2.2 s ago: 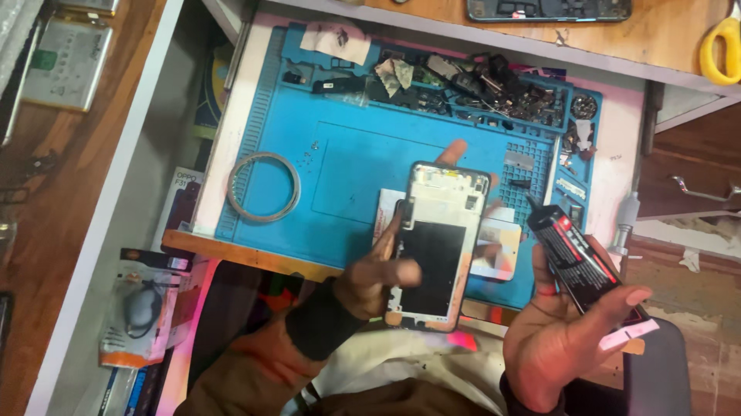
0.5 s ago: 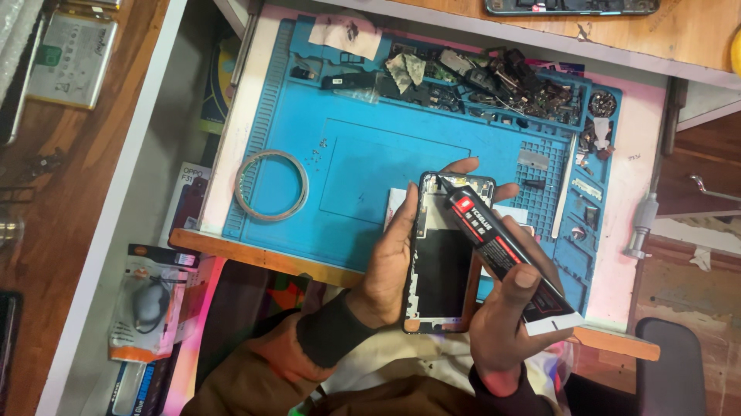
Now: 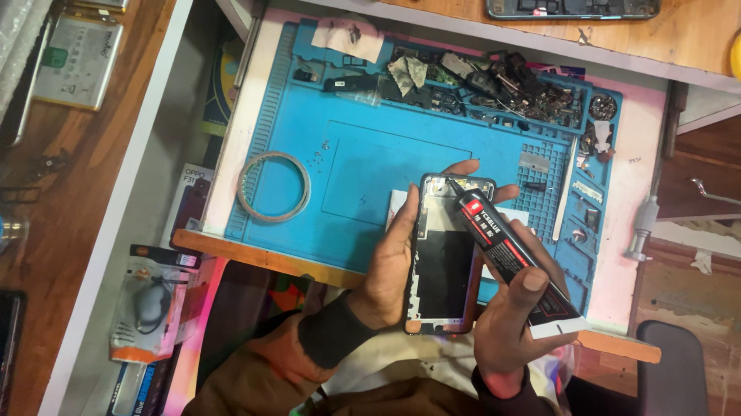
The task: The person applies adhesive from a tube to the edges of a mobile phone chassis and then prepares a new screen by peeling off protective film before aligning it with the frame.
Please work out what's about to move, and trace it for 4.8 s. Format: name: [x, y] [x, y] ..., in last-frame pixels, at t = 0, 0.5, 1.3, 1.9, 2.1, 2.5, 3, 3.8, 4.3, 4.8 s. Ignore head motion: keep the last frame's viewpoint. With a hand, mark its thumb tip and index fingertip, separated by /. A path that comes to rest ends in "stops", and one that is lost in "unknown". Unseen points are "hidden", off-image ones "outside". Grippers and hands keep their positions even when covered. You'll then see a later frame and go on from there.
black and red glue tube: [518, 260] [521, 262] [524, 263] [525, 263] [525, 263] [528, 263] [537, 263] [538, 263] [535, 263] [541, 264]
right hand: [536, 272]/[526, 233] [542, 272]/[532, 235] [545, 272]/[534, 236] [547, 272]/[534, 237] [548, 273]/[534, 234] [550, 274]/[537, 236] [561, 276]/[547, 240] [563, 277]/[548, 241] [554, 277]/[546, 240] [565, 278]/[549, 240]

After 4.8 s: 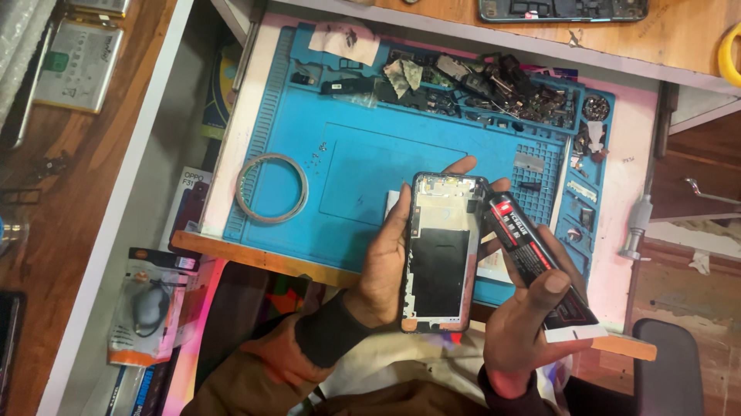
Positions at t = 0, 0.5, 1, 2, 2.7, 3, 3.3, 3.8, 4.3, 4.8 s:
open phone chassis: [442, 253] [442, 253] [443, 253] [440, 254] [443, 256] [442, 256] [450, 251] [499, 270] [472, 276] [443, 219]
black and red glue tube: [538, 263] [540, 265] [538, 266] [537, 267] [538, 275] [535, 277] [579, 286] [643, 240] [655, 228] [479, 276]
left hand: [401, 179]/[474, 160] [403, 179]/[476, 159] [403, 181]/[476, 160] [400, 182]/[474, 163] [402, 183]/[474, 164] [399, 185]/[470, 164] [385, 191]/[448, 145] [386, 217]/[497, 190] [442, 223]/[529, 201] [424, 178]/[481, 147]
right hand: [562, 277]/[546, 240] [563, 276]/[548, 243] [560, 278]/[546, 241] [562, 281]/[550, 244] [561, 292]/[551, 252] [559, 296]/[549, 255] [633, 319]/[590, 252] [700, 272]/[623, 224] [725, 255]/[643, 214] [500, 299]/[480, 244]

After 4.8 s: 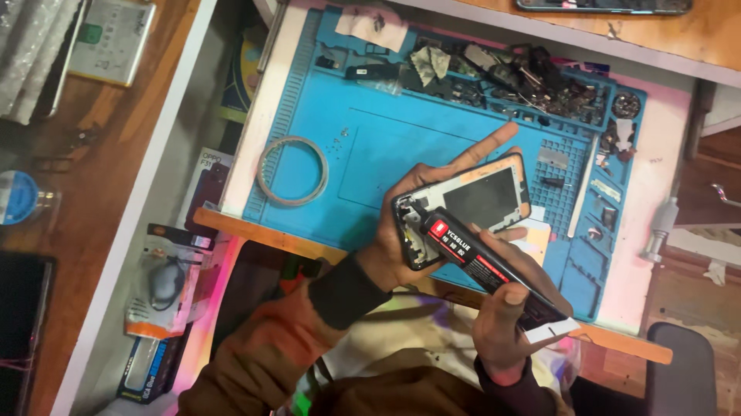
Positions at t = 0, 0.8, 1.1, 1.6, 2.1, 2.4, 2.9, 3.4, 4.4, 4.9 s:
right hand: [517, 294]/[498, 239] [497, 292]/[483, 241] [497, 289]/[485, 241] [500, 290]/[489, 241] [504, 288]/[490, 241] [508, 286]/[493, 242] [505, 288]/[489, 243] [514, 285]/[495, 242] [514, 282]/[501, 243] [520, 284]/[500, 244]

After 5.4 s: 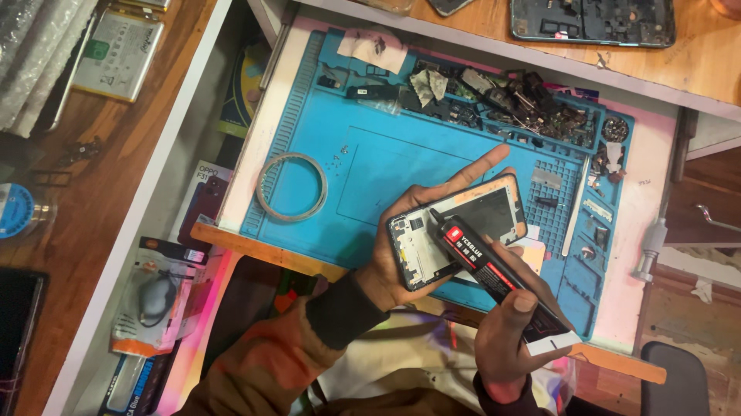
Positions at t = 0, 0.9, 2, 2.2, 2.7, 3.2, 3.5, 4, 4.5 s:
black and red glue tube: [505, 281] [504, 278] [512, 278] [505, 282] [517, 279] [519, 277] [519, 278] [521, 278] [534, 277]
right hand: [525, 295]/[506, 254] [523, 290]/[506, 253] [527, 289]/[515, 253] [523, 289]/[509, 254] [533, 284]/[522, 251] [537, 281]/[517, 251] [540, 282]/[524, 253] [541, 281]/[528, 251] [551, 282]/[532, 253]

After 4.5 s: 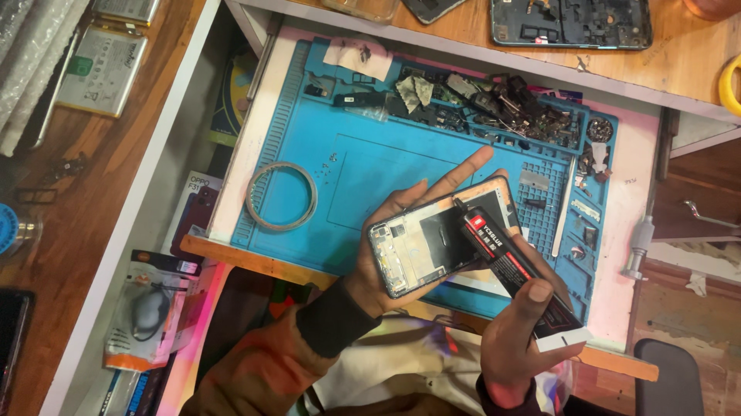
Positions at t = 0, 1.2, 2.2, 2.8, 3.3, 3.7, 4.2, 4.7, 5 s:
black and red glue tube: [523, 276] [533, 276] [544, 278] [537, 279] [554, 276] [554, 275] [560, 275] [569, 274] [570, 273]
right hand: [539, 281]/[522, 253] [552, 284]/[531, 253] [566, 286]/[546, 254] [561, 287]/[542, 255] [578, 284]/[556, 253] [574, 281]/[554, 253] [583, 280]/[561, 255] [590, 278]/[567, 252] [591, 277]/[571, 252]

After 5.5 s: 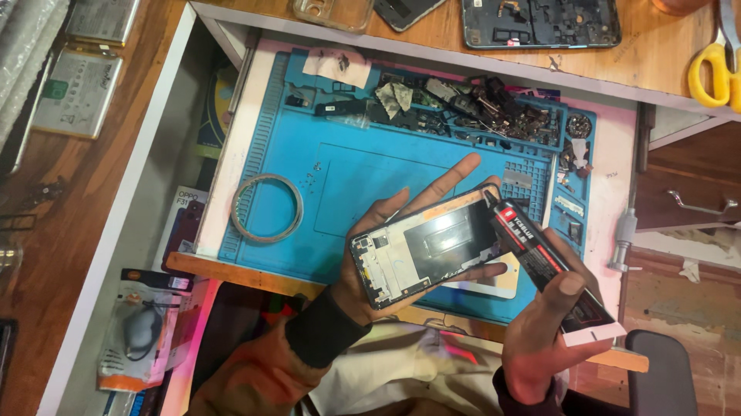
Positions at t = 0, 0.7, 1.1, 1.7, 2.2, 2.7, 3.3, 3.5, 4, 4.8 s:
open phone chassis: [430, 246] [433, 246] [433, 245] [432, 245] [418, 252] [417, 254] stops
black and red glue tube: [553, 270] [564, 269] [567, 271] [568, 275] [570, 282] [520, 271] [517, 268] [518, 268] [519, 269] [524, 274]
left hand: [396, 184]/[476, 161] [401, 187]/[480, 161] [401, 186]/[479, 161] [402, 187]/[478, 162] [427, 265]/[446, 149] [399, 180]/[466, 157] [414, 188]/[474, 160] stops
right hand: [573, 275]/[554, 248] [585, 276]/[566, 245] [588, 276]/[567, 248] [588, 282]/[568, 255] [607, 301]/[572, 264] [543, 286]/[534, 248] [536, 284]/[530, 248] [535, 282]/[533, 245] [540, 286]/[536, 248] [542, 287]/[537, 249]

